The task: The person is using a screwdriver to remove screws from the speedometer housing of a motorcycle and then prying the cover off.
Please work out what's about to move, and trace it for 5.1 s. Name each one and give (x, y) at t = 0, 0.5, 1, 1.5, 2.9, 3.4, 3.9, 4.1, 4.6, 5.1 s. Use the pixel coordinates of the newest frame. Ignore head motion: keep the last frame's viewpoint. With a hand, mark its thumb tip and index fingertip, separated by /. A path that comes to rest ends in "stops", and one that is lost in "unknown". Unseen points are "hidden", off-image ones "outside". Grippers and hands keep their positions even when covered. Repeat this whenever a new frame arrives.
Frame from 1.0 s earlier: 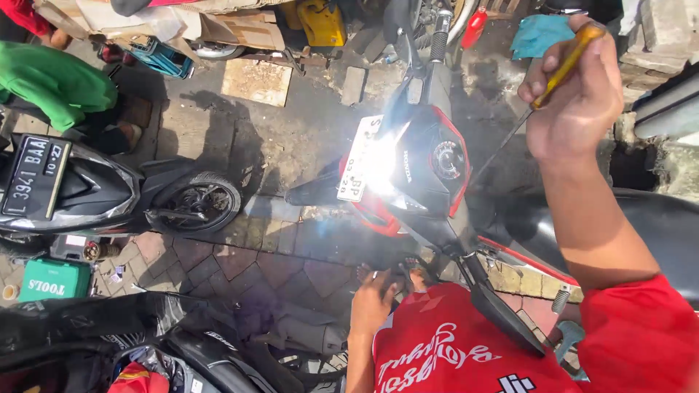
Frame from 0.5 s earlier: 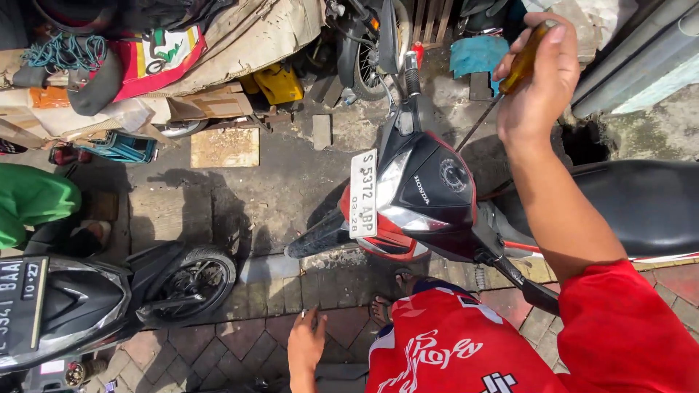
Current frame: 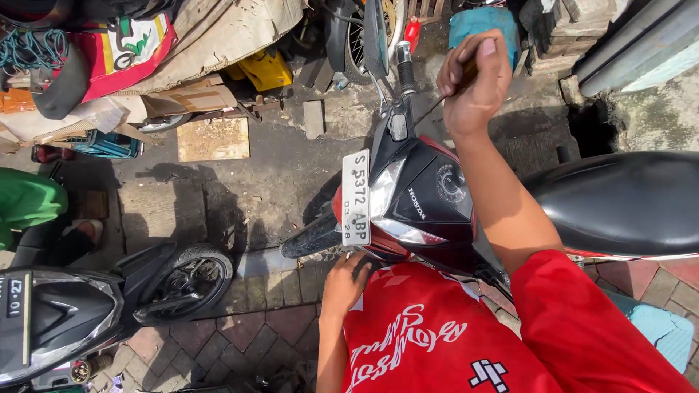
yellow-handled screwdriver: (453, 87) (419, 63) (415, 71) (423, 65) (423, 73) (400, 66) (397, 59) (402, 65) (407, 71) (413, 81)
left hand: (367, 265)/(365, 250) (356, 253)/(357, 240) (353, 235)/(353, 223) (361, 223)/(361, 213) (359, 226)/(362, 216) (360, 225)/(363, 216) (358, 226)/(360, 218) (361, 224)/(361, 215) (357, 204)/(359, 195) (361, 191)/(364, 181)
right hand: (484, 43)/(466, 59) (436, 33)/(425, 50) (425, 47)/(415, 61) (441, 33)/(429, 51) (451, 48)/(438, 58) (380, 54)/(388, 61) (403, 35)/(396, 26) (409, 47)/(400, 42) (416, 48)/(405, 70) (415, 62)/(418, 88)

